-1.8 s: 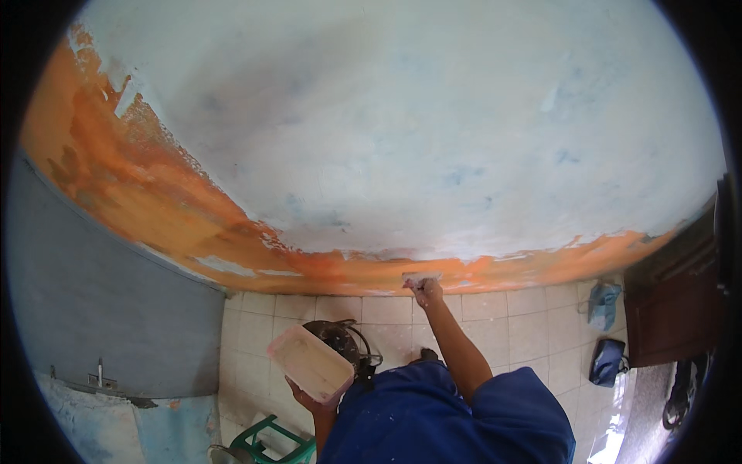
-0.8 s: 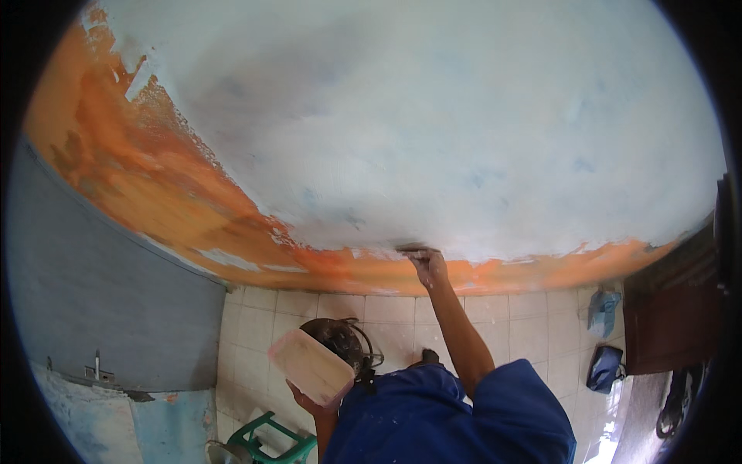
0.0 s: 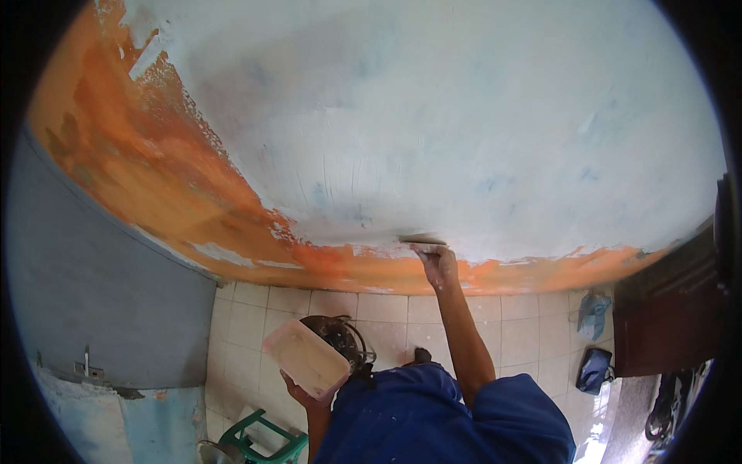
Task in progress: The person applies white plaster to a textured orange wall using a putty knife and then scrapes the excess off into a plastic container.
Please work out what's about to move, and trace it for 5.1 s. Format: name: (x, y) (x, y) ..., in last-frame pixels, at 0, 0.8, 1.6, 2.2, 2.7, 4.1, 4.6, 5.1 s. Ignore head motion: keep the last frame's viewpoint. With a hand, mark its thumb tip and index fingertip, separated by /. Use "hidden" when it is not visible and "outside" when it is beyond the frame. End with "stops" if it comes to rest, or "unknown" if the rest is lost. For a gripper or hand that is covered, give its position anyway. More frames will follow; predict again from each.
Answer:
red plaster-covered putty knife: (427, 247) (426, 257) (391, 265) (373, 252) (378, 271) (361, 258) (364, 249) (385, 281)
pink rectangular plastic container: (306, 360) (299, 360) (287, 361) (271, 351) (275, 348) (262, 355) (274, 348) (286, 348)
left hand: (315, 376)/(291, 351) (310, 375)/(286, 353) (288, 376)/(277, 355) (264, 365)/(264, 344) (263, 358)/(271, 341) (264, 360)/(264, 340) (264, 360)/(266, 342) (262, 359)/(280, 339)
right hand: (429, 249)/(424, 238) (432, 259)/(422, 252) (393, 273)/(389, 260) (377, 247)/(373, 238) (385, 284)/(381, 267) (382, 246)/(382, 248) (375, 243)/(371, 241) (390, 272)/(382, 271)

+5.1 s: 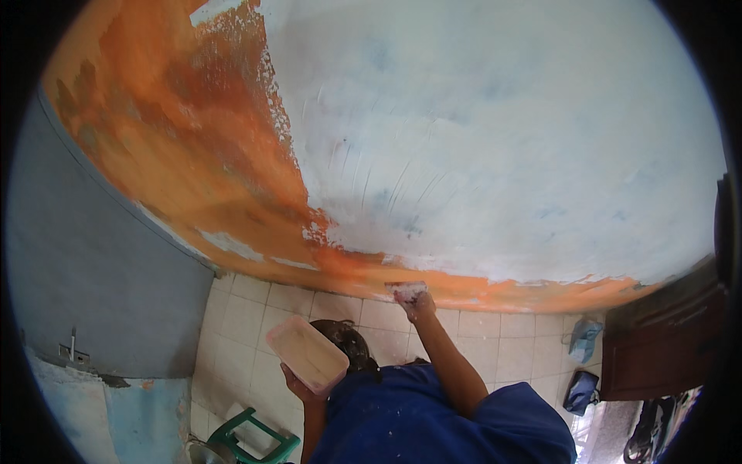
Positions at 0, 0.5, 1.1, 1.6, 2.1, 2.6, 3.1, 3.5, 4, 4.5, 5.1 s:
red plaster-covered putty knife: (409, 292) (396, 288) (398, 261) (428, 274) (413, 302) (407, 276) (423, 314) (441, 339) (412, 336) (396, 347) (406, 355)
pink rectangular plastic container: (307, 354) (300, 360) (299, 360) (310, 352) (301, 362) (300, 359) (345, 342) (398, 340) (394, 348) (379, 356) hidden
left hand: (280, 365)/(300, 345) (279, 371)/(293, 351) (274, 370)/(292, 349) (280, 365)/(301, 346) (275, 370)/(295, 351) (277, 365)/(293, 347) (310, 339)/(331, 322) (353, 333)/(386, 316) (346, 341)/(377, 314) (342, 343)/(362, 324) unknown
right hand: (415, 284)/(407, 282) (402, 301)/(400, 291) (412, 262)/(405, 257) (413, 276)/(412, 271) (419, 301)/(416, 300) (413, 293)/(412, 289) (450, 323)/(438, 313) (458, 348)/(463, 329) (428, 358)/(431, 327) (403, 363)/(409, 336) (411, 362)/(407, 353)

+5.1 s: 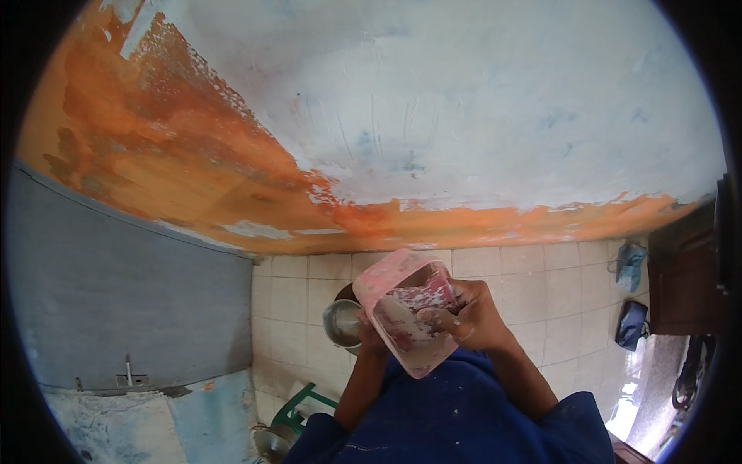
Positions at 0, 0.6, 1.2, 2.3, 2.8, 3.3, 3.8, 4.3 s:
red plaster-covered putty knife: (420, 306) (421, 311) (399, 328) (387, 331) (400, 326) (392, 338) (402, 325) (418, 333)
right hand: (426, 314)/(422, 304) (437, 319)/(436, 298) (415, 343)/(419, 321) (401, 343)/(405, 326) (418, 342)/(420, 320) (405, 360)/(401, 336) (415, 340)/(421, 324) (433, 344)/(443, 324)

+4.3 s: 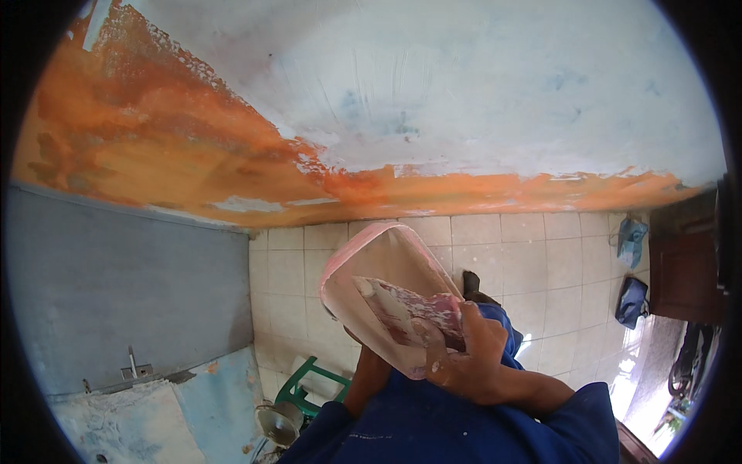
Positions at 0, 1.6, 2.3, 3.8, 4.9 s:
red plaster-covered putty knife: (415, 316) (408, 298) (411, 306) (408, 296) (528, 246)
pink rectangular plastic container: hidden hidden hidden (392, 297) (401, 285)
right hand: (432, 327)/(444, 306) (423, 310)/(430, 288) (427, 326)/(437, 295) (417, 305)/(424, 275) (550, 258)/(537, 234)

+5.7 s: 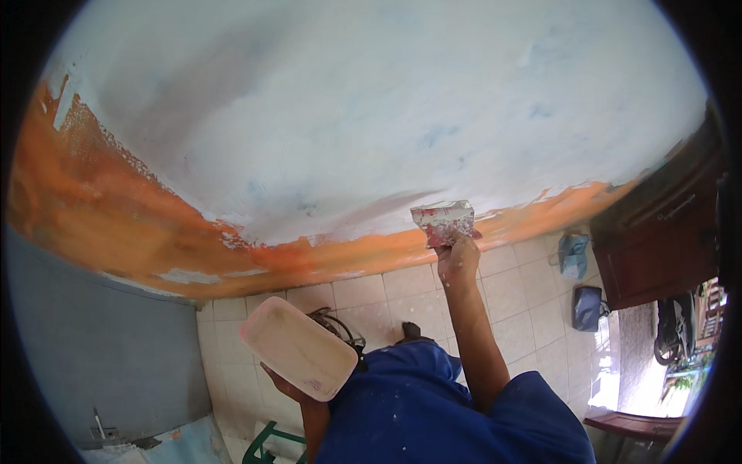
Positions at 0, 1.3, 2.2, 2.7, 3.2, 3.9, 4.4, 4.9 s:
red plaster-covered putty knife: (445, 223) (446, 191) (445, 220) (472, 152) (450, 174) (444, 185) (459, 215) (488, 141)
pink rectangular plastic container: hidden (305, 342) (302, 347) (295, 342) (297, 351) (294, 355) (292, 342) (292, 342)
right hand: (448, 229)/(445, 223) (446, 195)/(443, 191) (450, 223)/(450, 214) (484, 173)/(475, 167) (453, 174)/(451, 170) (445, 189)/(442, 187) (466, 216)/(466, 211) (498, 161)/(492, 156)

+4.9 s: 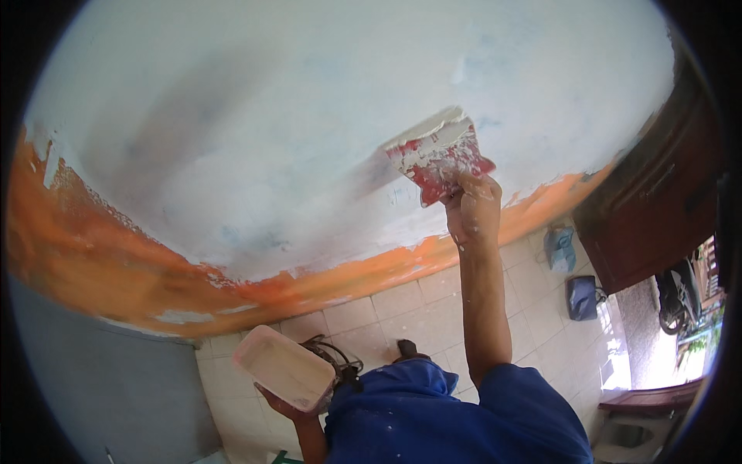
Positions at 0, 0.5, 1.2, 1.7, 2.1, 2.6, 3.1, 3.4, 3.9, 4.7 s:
red plaster-covered putty knife: (441, 160) (414, 191) (424, 193) (391, 238) (422, 195) (410, 242) (404, 211) (387, 252) (401, 217) (393, 233)
pink rectangular plastic container: (284, 369) (286, 372) (286, 375) (284, 361) (284, 377) (275, 379) (282, 382) (277, 377) (281, 388) (278, 385)
left hand: (257, 384)/(268, 357) (260, 389)/(267, 361) (262, 394)/(268, 367) (261, 383)/(263, 357) (259, 396)/(264, 369) (258, 398)/(257, 371) (261, 401)/(266, 371) (275, 394)/(257, 368) (261, 405)/(267, 377) (258, 402)/(264, 374)
right hand: (453, 178)/(446, 173) (413, 190)/(410, 192) (414, 218)/(419, 195) (397, 262)/(393, 239) (416, 225)/(417, 199) (410, 262)/(411, 241) (395, 232)/(395, 209) (391, 267)/(386, 249) (395, 238)/(392, 217) (390, 253)/(385, 235)

